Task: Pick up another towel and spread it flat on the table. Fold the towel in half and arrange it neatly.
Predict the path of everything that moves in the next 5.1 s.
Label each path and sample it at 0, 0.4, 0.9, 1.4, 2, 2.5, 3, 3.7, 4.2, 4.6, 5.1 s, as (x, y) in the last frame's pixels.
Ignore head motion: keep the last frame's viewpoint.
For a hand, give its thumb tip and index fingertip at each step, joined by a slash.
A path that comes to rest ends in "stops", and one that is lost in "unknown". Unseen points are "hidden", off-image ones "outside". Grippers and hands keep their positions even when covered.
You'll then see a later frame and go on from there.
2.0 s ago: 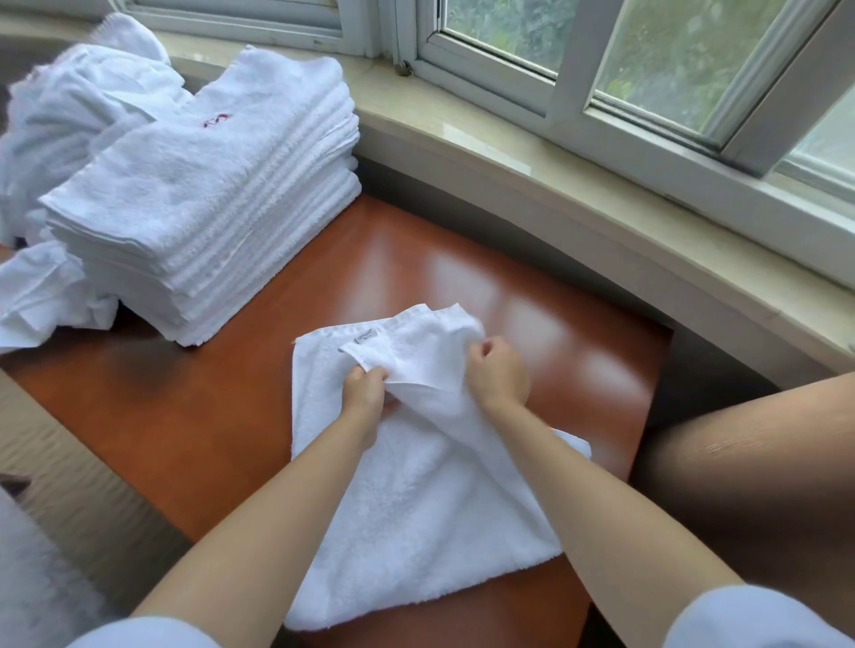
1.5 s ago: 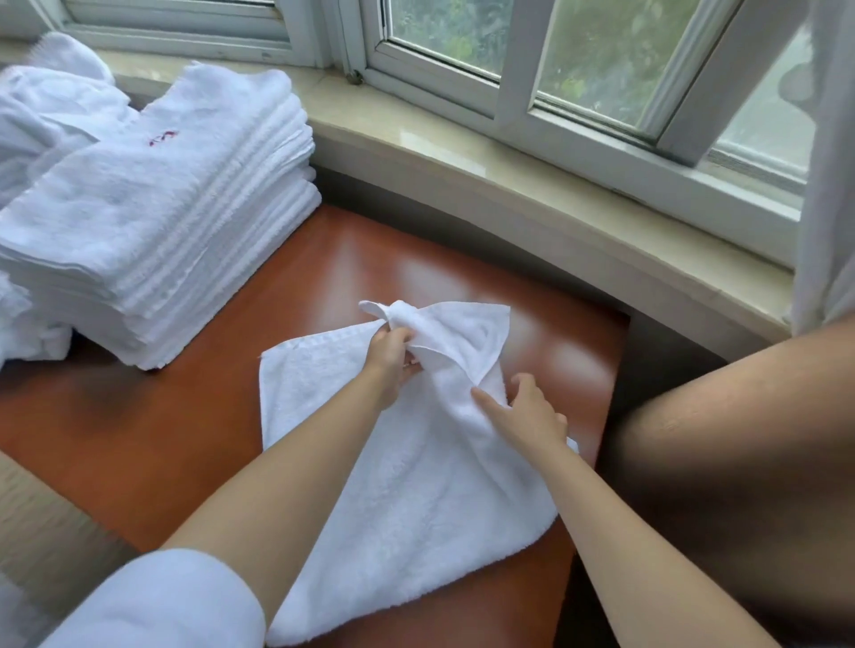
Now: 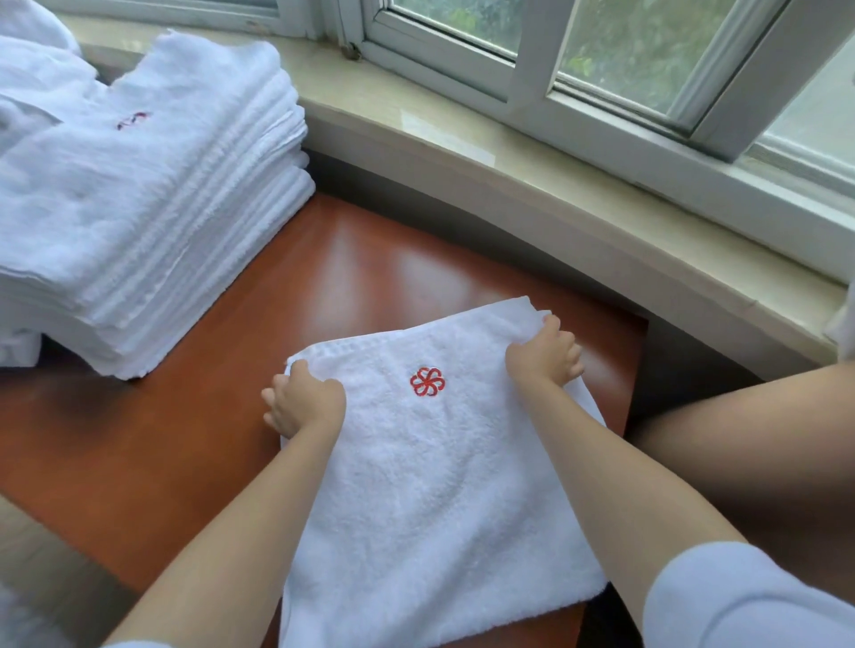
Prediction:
white towel with red flower logo: (438, 481) (436, 482) (437, 481) (438, 477) (436, 484) (439, 472) (422, 483) (413, 500) (401, 442) (396, 421) (370, 503)
left hand: (315, 387)/(303, 366) (335, 378)/(323, 364) (304, 360)/(285, 351) (318, 367)/(298, 378) (288, 380)/(288, 394) (260, 355)/(264, 357) (177, 581)/(161, 555) (209, 514)/(210, 513) (233, 430)/(243, 432) (240, 445)/(223, 456) (249, 535)/(227, 528)
right hand: (528, 350)/(546, 322) (521, 328)/(523, 332) (561, 335)/(564, 336) (532, 321)/(537, 325) (575, 349)/(576, 349) (599, 319)/(572, 308) (672, 447)/(633, 432) (586, 390)/(561, 400) (538, 363)/(545, 360) (524, 372)/(554, 379) (468, 463)/(474, 458)

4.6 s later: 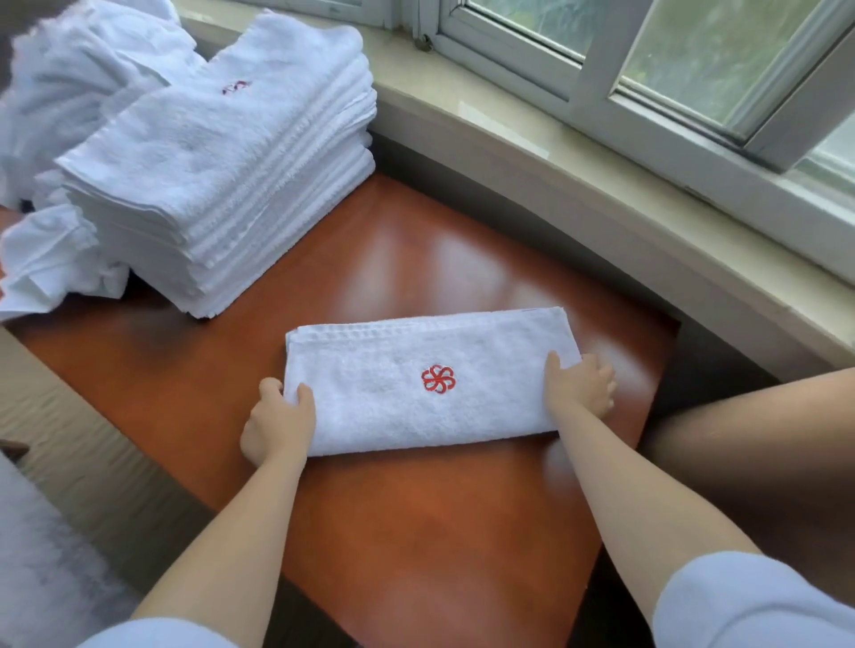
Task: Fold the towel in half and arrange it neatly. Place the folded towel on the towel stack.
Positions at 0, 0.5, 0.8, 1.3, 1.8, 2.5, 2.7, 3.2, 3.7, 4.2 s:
white towel with red flower logo: (434, 383) (409, 452) (300, 508) outside outside outside outside (13, 46) outside (204, 108)
left hand: (294, 386)/(277, 394) (302, 460)/(280, 454) (228, 461)/(240, 431) outside outside outside outside outside outside (220, 29)/(240, 12)
right hand: (558, 354)/(584, 365) (502, 422)/(506, 420) (359, 428)/(350, 432) outside outside outside (20, 71)/outside (57, 42)/(12, 34) outside (136, 160)/(171, 189)

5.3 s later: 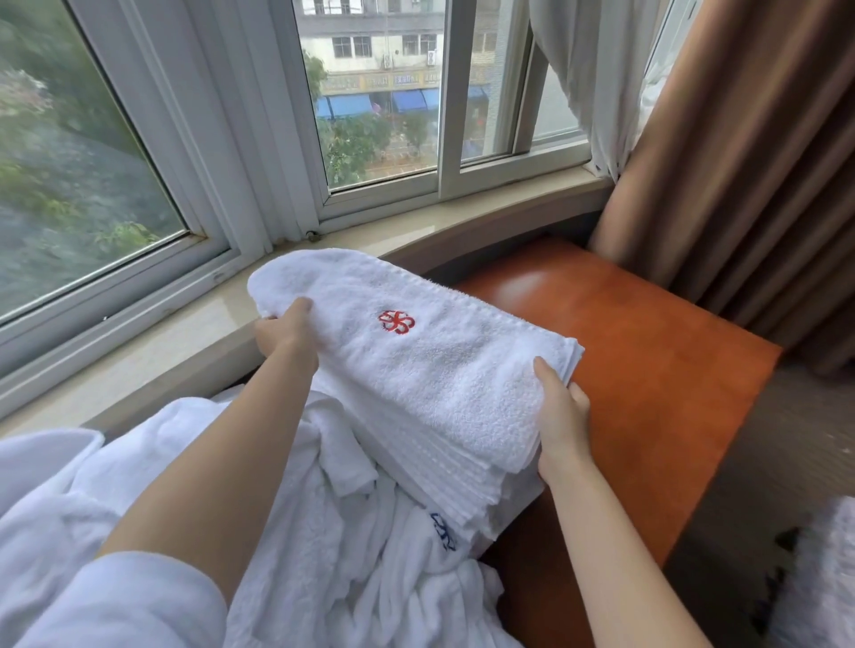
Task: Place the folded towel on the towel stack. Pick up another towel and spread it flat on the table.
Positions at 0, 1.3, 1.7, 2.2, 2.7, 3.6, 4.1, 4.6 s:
white towel with red flower logo: hidden hidden hidden (117, 569) (117, 569) outside outside outside
left hand: (311, 298)/(292, 314) (309, 311)/(271, 309) (322, 334)/(296, 330) (373, 468)/(383, 468) (351, 645)/(360, 639) outside outside outside
right hand: (531, 361)/(528, 361) (526, 370)/(538, 359) (495, 403)/(539, 403) (510, 533)/(502, 530) (437, 599)/(438, 612) (217, 629)/(252, 598) outside/(214, 637) outside/(427, 595)

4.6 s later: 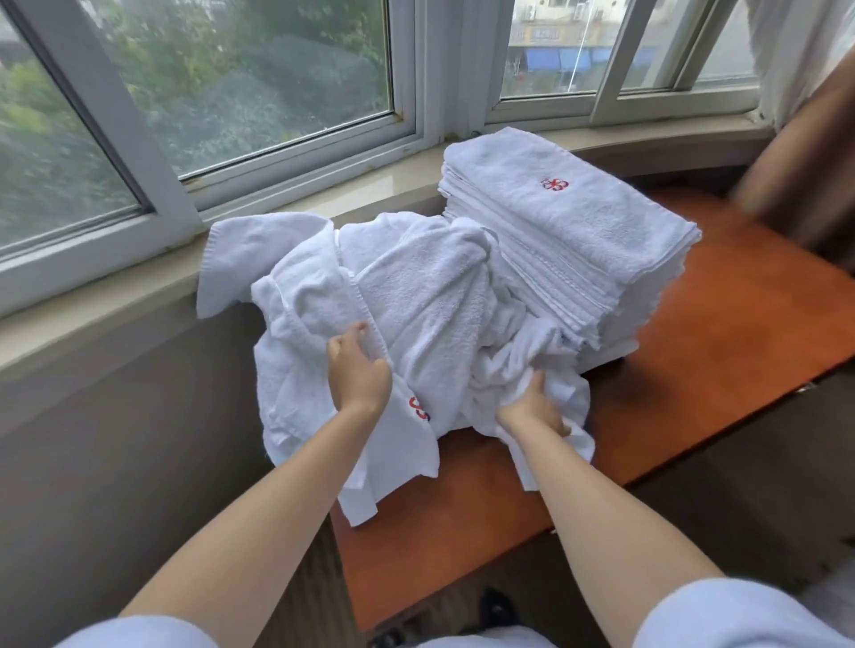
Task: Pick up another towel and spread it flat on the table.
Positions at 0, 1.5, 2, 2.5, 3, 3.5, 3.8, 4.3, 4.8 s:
white towel with red flower logo: (350, 367) (343, 363) (413, 356) (574, 425) (693, 397) (745, 353) (744, 333) (745, 293) (761, 293)
left hand: (371, 357)/(363, 326) (335, 326)/(364, 322) (388, 338)/(384, 335) (663, 369)/(656, 358) (741, 329)/(758, 330) (782, 272)/(781, 276) (764, 249)/(764, 253) (789, 198)/(774, 210) (832, 220)/(809, 221)
right hand: (495, 402)/(540, 372) (327, 284)/(332, 307) (493, 314)/(487, 309) (660, 336)/(631, 325) (774, 321)/(744, 323) (818, 274)/(795, 259) (797, 246)/(773, 246) (796, 210)/(776, 211) (813, 209)/(798, 217)

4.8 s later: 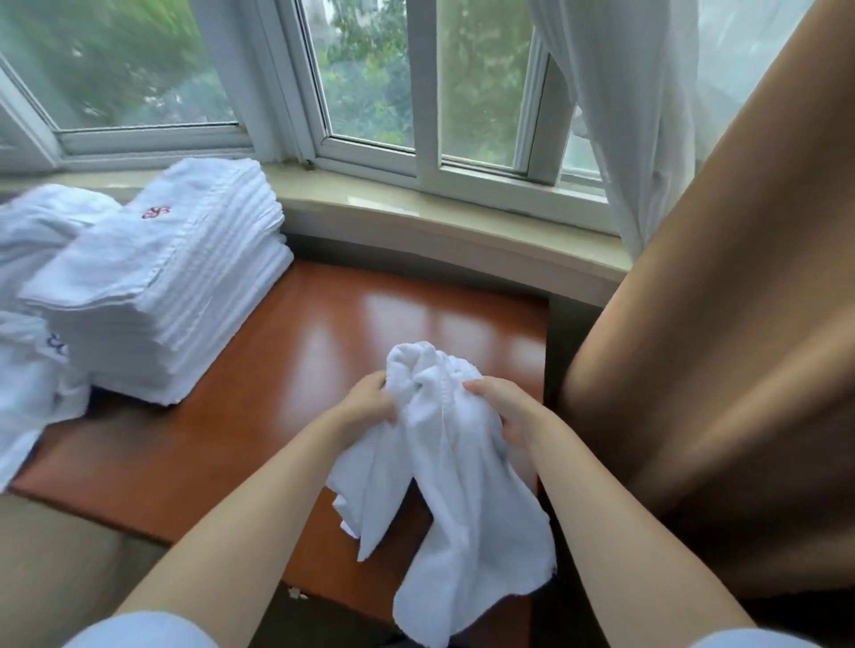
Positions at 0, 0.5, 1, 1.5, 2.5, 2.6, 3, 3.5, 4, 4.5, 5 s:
white towel with red flower logo: (448, 474) (394, 367) (405, 366) (451, 480) (374, 346) (384, 358) (423, 395) (465, 473) (495, 505) (458, 446) (399, 410)
left hand: (403, 405)/(417, 395) (376, 384)/(373, 385) (310, 411)/(310, 412) (434, 598)/(410, 589) (310, 401)/(270, 397) (352, 456)/(324, 452) (317, 537)/(303, 531) outside (404, 588)/(414, 574) (318, 452)/(320, 440) (321, 443)/(316, 431)
right hand: (460, 389)/(452, 391) (431, 395)/(454, 379) (515, 350)/(512, 355) (531, 497)/(536, 495) (437, 370)/(438, 356) (454, 401)/(456, 394) (544, 401)/(546, 391) (632, 490)/(626, 474) (577, 441)/(561, 431) (494, 338)/(490, 332) (444, 362)/(442, 352)

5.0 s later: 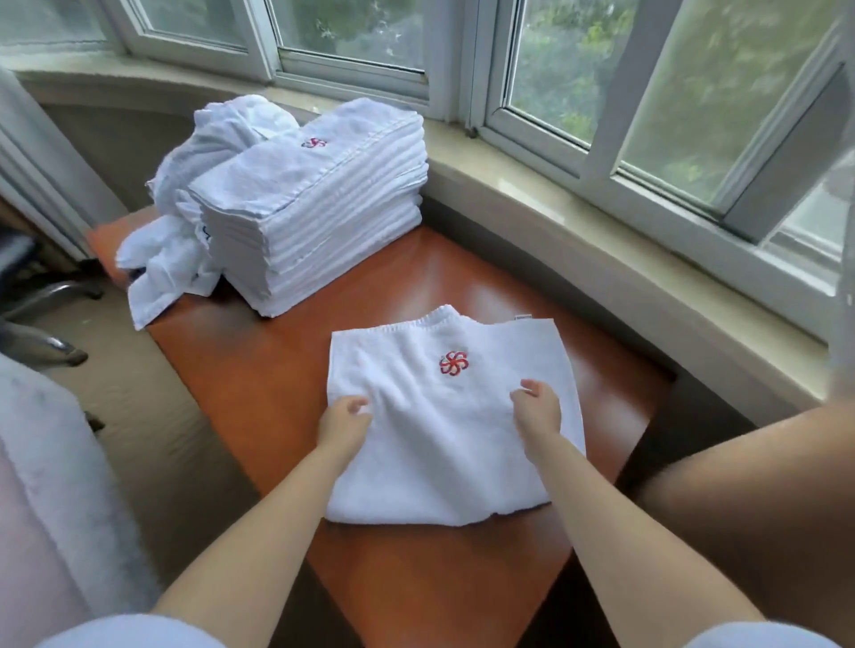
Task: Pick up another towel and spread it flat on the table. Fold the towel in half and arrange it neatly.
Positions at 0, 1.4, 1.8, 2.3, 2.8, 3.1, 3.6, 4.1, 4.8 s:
white towel with red flower logo: (448, 421) (475, 486) (474, 482) (453, 314) (454, 443) (453, 467) (446, 460) (445, 459) (435, 424)
left hand: (363, 416)/(365, 401) (307, 584)/(298, 565) (386, 518)/(367, 519) (302, 239)/(315, 236) (333, 528)/(311, 508) (325, 551)/(315, 550) (342, 444)/(309, 437) (332, 384)/(320, 383) (312, 337)/(305, 341)
right hand: (516, 397)/(520, 383) (661, 498)/(655, 493) (564, 486)/(572, 474) (592, 226)/(589, 219) (603, 474)/(601, 454) (611, 489)/(619, 487) (560, 420)/(583, 416) (534, 353)/(545, 364) (543, 315)/(545, 325)

